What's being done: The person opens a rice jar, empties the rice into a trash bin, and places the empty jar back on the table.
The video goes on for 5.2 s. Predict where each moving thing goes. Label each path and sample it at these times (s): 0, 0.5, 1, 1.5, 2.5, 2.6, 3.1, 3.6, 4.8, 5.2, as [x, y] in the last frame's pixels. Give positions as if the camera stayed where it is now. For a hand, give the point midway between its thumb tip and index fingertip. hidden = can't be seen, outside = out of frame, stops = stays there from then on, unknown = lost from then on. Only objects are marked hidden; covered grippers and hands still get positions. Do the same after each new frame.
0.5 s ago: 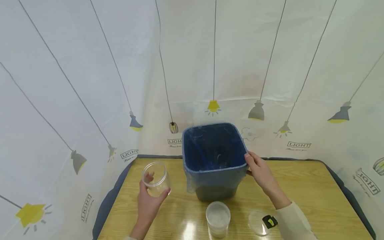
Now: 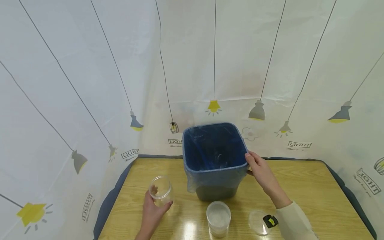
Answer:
clear jar of rice: [218, 219] [218, 219] [218, 219] [218, 219] [218, 219] [218, 219] [218, 218] [220, 218] [227, 212] [228, 212]
clear round jar lid: [218, 213] [218, 213] [218, 213] [218, 213] [218, 213] [218, 213] [218, 213] [220, 213] [238, 204] [240, 205]
left hand: [165, 190] [164, 195] [164, 196] [160, 196] [196, 203] [201, 206] [218, 215] [219, 215] [228, 207] [229, 208]
right hand: [244, 150] [245, 151] [247, 155] [253, 162] [252, 182] [252, 183] [253, 189] [253, 192] [233, 193] [231, 192]

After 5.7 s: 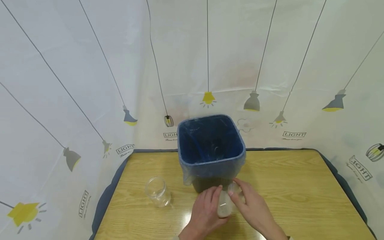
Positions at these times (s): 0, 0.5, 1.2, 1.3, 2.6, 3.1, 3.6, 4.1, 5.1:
clear round jar lid: [235, 196] [234, 198] [233, 204] [234, 204] [234, 199] [234, 200] [233, 202] [232, 200] [234, 203]
left hand: [223, 196] [226, 200] [228, 204] [227, 204] [221, 198] [221, 198] [221, 201] stops
right hand: [230, 181] [228, 184] [226, 192] [226, 192] [226, 191] [226, 193] [225, 197] [227, 191] [226, 195]

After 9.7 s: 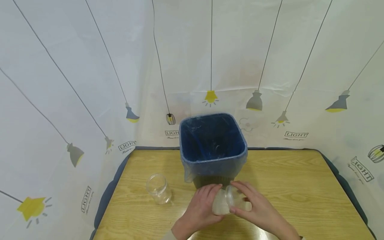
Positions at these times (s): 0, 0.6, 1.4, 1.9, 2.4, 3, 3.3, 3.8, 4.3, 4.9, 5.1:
clear jar of rice: [221, 201] [220, 202] [221, 201] [219, 198] [215, 197] [212, 197] [212, 197] [213, 197] [212, 197] [195, 194] [185, 189]
clear round jar lid: [236, 198] [235, 199] [236, 197] [240, 191] [256, 193] [275, 206] [281, 211] [280, 210] [282, 211] [277, 214] [277, 214]
left hand: [222, 196] [222, 197] [222, 197] [218, 195] [213, 195] [212, 194] [211, 195] [211, 195] [211, 195] [196, 191] [187, 186]
right hand: [229, 190] [228, 194] [228, 190] [233, 186] [249, 183] [267, 198] [270, 203] [269, 205] [269, 200] [258, 163] [253, 153]

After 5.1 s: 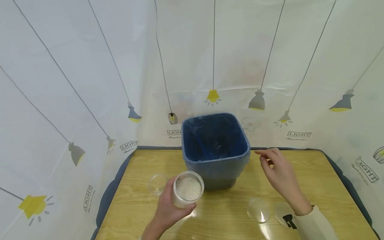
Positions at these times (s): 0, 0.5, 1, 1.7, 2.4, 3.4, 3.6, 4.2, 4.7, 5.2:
clear jar of rice: [187, 189] [174, 166] [174, 146] [182, 140] [185, 136] [188, 136] [189, 136] stops
left hand: [189, 187] [175, 165] [173, 146] [179, 139] [182, 134] [185, 132] [186, 131] stops
right hand: [256, 153] [244, 140] [242, 142] stops

